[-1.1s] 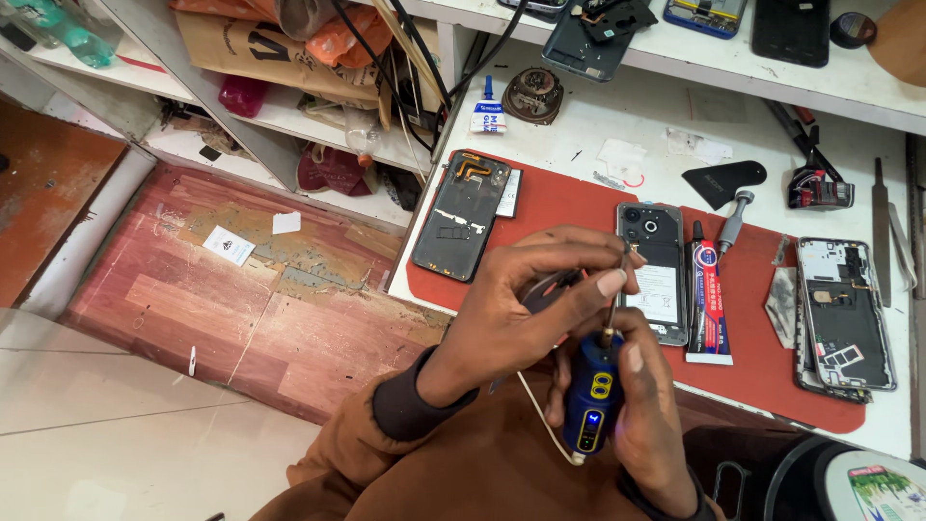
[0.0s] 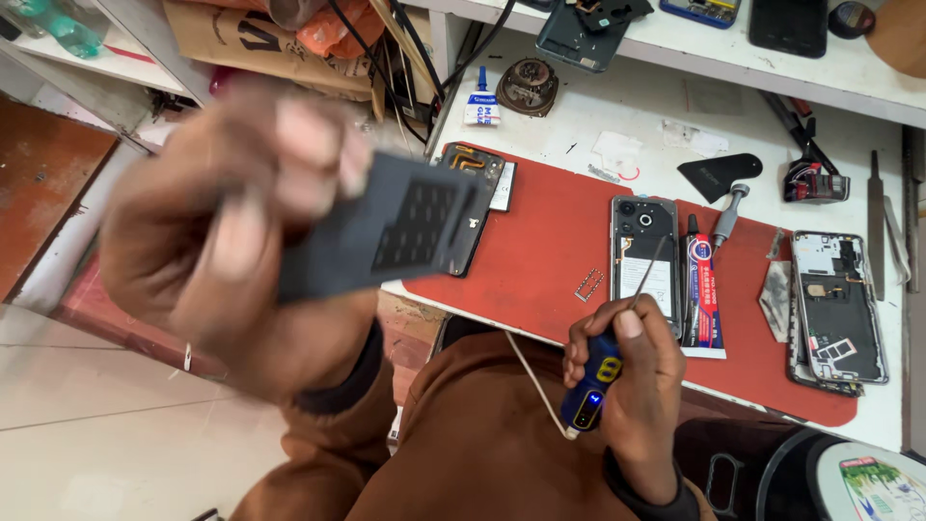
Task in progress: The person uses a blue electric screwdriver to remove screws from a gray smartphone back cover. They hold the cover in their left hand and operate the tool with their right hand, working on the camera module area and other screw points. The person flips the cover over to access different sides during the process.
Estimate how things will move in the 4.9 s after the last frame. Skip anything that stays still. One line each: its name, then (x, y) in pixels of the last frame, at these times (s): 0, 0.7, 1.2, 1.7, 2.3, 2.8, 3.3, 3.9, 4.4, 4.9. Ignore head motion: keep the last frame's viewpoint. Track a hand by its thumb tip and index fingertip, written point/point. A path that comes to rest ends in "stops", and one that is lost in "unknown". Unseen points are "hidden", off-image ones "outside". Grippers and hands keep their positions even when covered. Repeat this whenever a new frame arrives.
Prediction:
blue electric screwdriver: (598, 376) (544, 383) (547, 364) (554, 360) (566, 354) (563, 361) (563, 360) (549, 366) (535, 381) (534, 387)
gray smartphone back cover: (369, 224) (404, 257) (494, 290) (507, 300) (551, 274) (575, 276) (561, 292) (585, 240) (555, 204) (573, 192)
left hand: (248, 219)/(254, 165) (276, 197)/(344, 137) (489, 243)/(483, 148) (501, 249)/(501, 158) (531, 242)/(572, 210) (544, 242)/(585, 213) (504, 184)/(497, 268) (514, 183)/(599, 176) (512, 198)/(596, 197) (489, 184)/(611, 199)
right hand: (623, 314)/(593, 336) (530, 393)/(514, 321) (531, 374)/(525, 329) (534, 365)/(533, 342) (547, 358)/(544, 326) (548, 360)/(538, 326) (541, 372)/(546, 335) (529, 376)/(527, 351) (516, 392)/(510, 365) (521, 400)/(507, 371)

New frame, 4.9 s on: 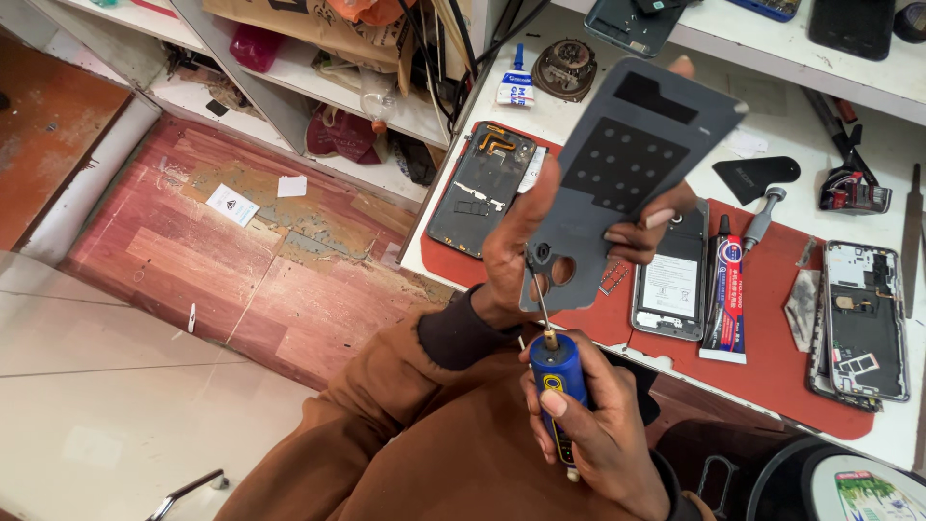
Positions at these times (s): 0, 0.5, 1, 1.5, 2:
blue electric screwdriver: (558, 376) (553, 375) (574, 363) (568, 359) (566, 359)
gray smartphone back cover: (625, 177) (625, 166) (632, 250) (625, 260) (622, 262)
left hand: (535, 161)/(665, 188) (500, 153)/(674, 156) (637, 202)/(712, 205) (643, 214)/(684, 263) (632, 213)/(694, 232)
right hand: (546, 389)/(529, 357) (545, 388)/(525, 356) (550, 377)/(556, 339) (544, 370)/(561, 332) (540, 370)/(557, 334)

